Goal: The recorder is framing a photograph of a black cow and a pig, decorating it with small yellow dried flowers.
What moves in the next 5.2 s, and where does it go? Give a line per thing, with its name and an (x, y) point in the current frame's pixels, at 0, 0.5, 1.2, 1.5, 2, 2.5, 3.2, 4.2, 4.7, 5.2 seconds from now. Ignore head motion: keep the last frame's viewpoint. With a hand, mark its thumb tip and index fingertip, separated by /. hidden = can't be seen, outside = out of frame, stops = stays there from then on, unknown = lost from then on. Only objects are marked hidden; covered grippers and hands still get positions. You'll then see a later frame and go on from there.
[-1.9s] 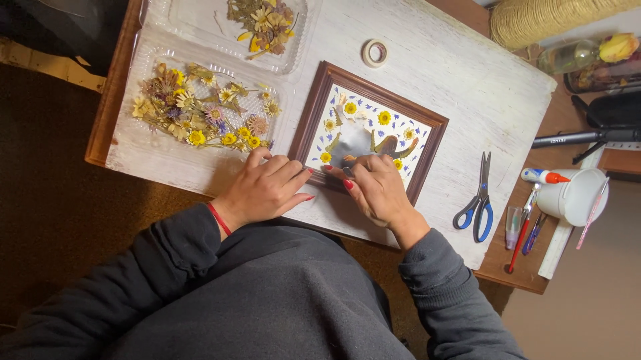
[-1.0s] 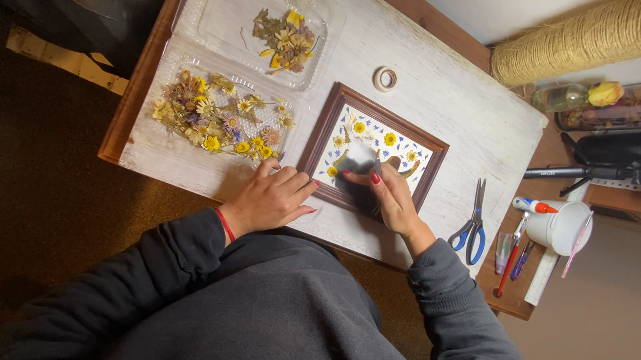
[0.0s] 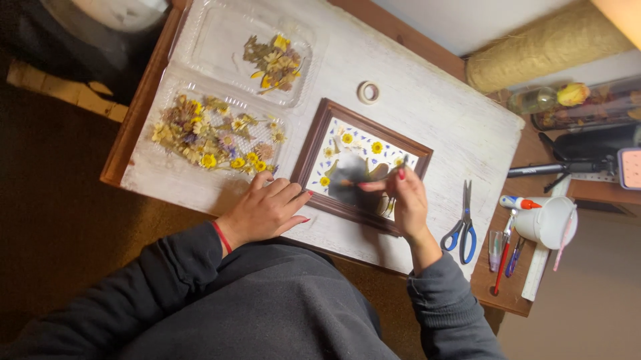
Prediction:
white tape roll: (369, 92) (369, 92) (360, 108) (397, 112) (385, 234) (369, 253) (371, 225) (381, 215) (380, 219) (384, 222)
blue and black scissors: (465, 222) (465, 222) (465, 222) (465, 222) (465, 222) (465, 222) (465, 222) (475, 218) (482, 216) (425, 250)
curved metal tweezers: (403, 167) (443, 191) (417, 203) (422, 200) (432, 195) stops
left hand: (304, 220)/(307, 193) (308, 182)/(308, 177) (349, 117)/(358, 111) (390, 119)/(387, 112) (372, 251)/(381, 210) (356, 266)/(377, 245) (354, 235)/(365, 215) (364, 228)/(373, 209) (365, 232)/(374, 214) (367, 235)/(379, 216)
right hand: (400, 174)/(389, 189) (443, 196)/(444, 197) (435, 207)/(444, 202) (441, 196)/(447, 187) (387, 244)/(398, 224) (371, 251)/(379, 246) (439, 224)/(440, 217) (471, 244)/(490, 236) (473, 241)/(490, 230) (449, 277)/(439, 243)

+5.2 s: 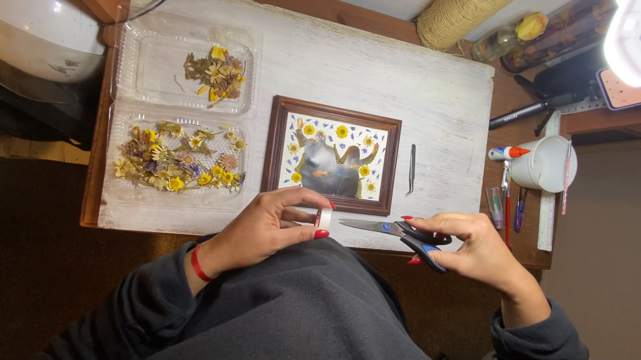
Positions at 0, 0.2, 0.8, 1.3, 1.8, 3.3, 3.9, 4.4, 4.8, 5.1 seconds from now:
white tape roll: (324, 219) (327, 223) (331, 226) (329, 224) (329, 226) (316, 77) (308, 80) stops
blue and black scissors: (399, 231) (396, 229) (391, 227) (389, 227) (388, 227) (457, 182) (457, 188) stops
left hand: (320, 234)/(331, 211) (322, 235)/(334, 213) (325, 240)/(341, 214) (324, 236)/(339, 215) (325, 236)/(339, 216) (317, 89)/(325, 68) (345, 170)/(363, 150) (331, 200)/(359, 166) (324, 200)/(360, 170) (322, 199)/(360, 171)
right hand: (429, 253)/(410, 221) (425, 253)/(409, 219) (419, 254)/(403, 217) (418, 250)/(401, 218) (415, 250)/(400, 221) (448, 206)/(462, 206) (392, 170)/(397, 163) (379, 182)/(399, 193) (379, 183)/(402, 198) (378, 184)/(400, 198)

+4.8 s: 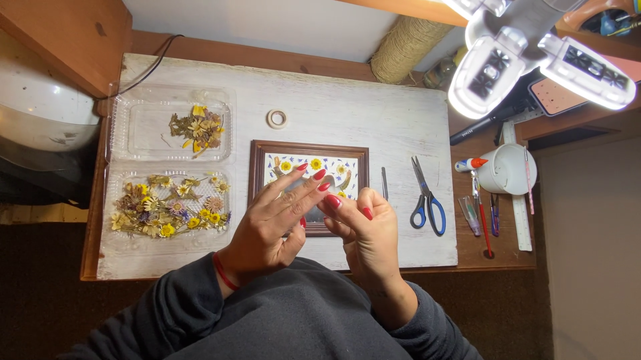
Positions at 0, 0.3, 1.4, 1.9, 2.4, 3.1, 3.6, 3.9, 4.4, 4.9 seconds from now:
left hand: (295, 220)/(320, 189) (293, 220)/(320, 190) (265, 169)/(314, 195) (268, 170)/(315, 198) (270, 174)/(310, 204) (274, 183)/(304, 210) (280, 195)/(300, 207) (281, 191)/(300, 209) (281, 197)/(300, 210) (285, 204)/(299, 212)
right hand: (341, 199)/(364, 209) (340, 200)/(362, 210) (328, 207)/(339, 193) (322, 210)/(341, 204) (320, 212)/(338, 205) (316, 218)/(336, 213) (315, 217)/(335, 215) (314, 220)/(331, 218) stops

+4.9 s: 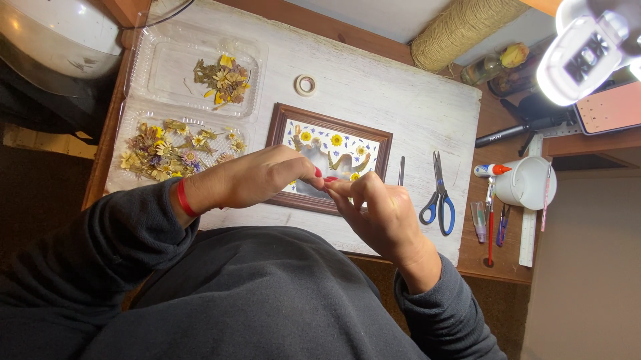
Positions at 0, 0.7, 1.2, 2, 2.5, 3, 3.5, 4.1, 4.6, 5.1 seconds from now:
curved metal tweezers: (402, 172) (402, 172) (402, 172) (402, 172) (399, 171) (390, 173) (398, 173) (404, 155) (313, 160) (304, 156)
left hand: (306, 169)/(317, 181) (307, 171)/(324, 178) (302, 162)/(343, 168) (262, 182)/(290, 170) (247, 181)/(262, 155) (239, 179)/(271, 165) (239, 178)/(266, 162) (258, 207)/(267, 173) (263, 212)/(275, 183) (263, 207)/(268, 165)
right hand: (333, 193)/(355, 194) (342, 182)/(371, 183) (370, 172)/(406, 168) (419, 157)/(430, 159) (400, 174)/(406, 179) (412, 173)/(419, 170) (398, 179)/(404, 181) (397, 169)/(406, 151) (314, 168)/(316, 166) (297, 164)/(300, 166)

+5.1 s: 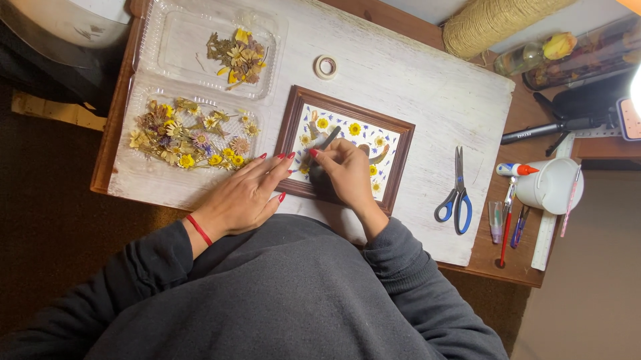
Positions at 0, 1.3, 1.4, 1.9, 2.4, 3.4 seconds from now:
curved metal tweezers: (324, 145) (321, 143) (329, 141) (321, 141) (312, 141) (449, 162)
left hand: (280, 198)/(289, 155) (280, 194)/(289, 155) (278, 192)/(285, 151) (283, 197)/(296, 159) (281, 195)/(297, 160) (287, 190)/(300, 163)
right hand: (317, 154)/(320, 156) (313, 151)/(320, 158) (321, 150)/(326, 156) (315, 149)/(320, 153) (308, 151)/(314, 153) (445, 161)/(444, 167)

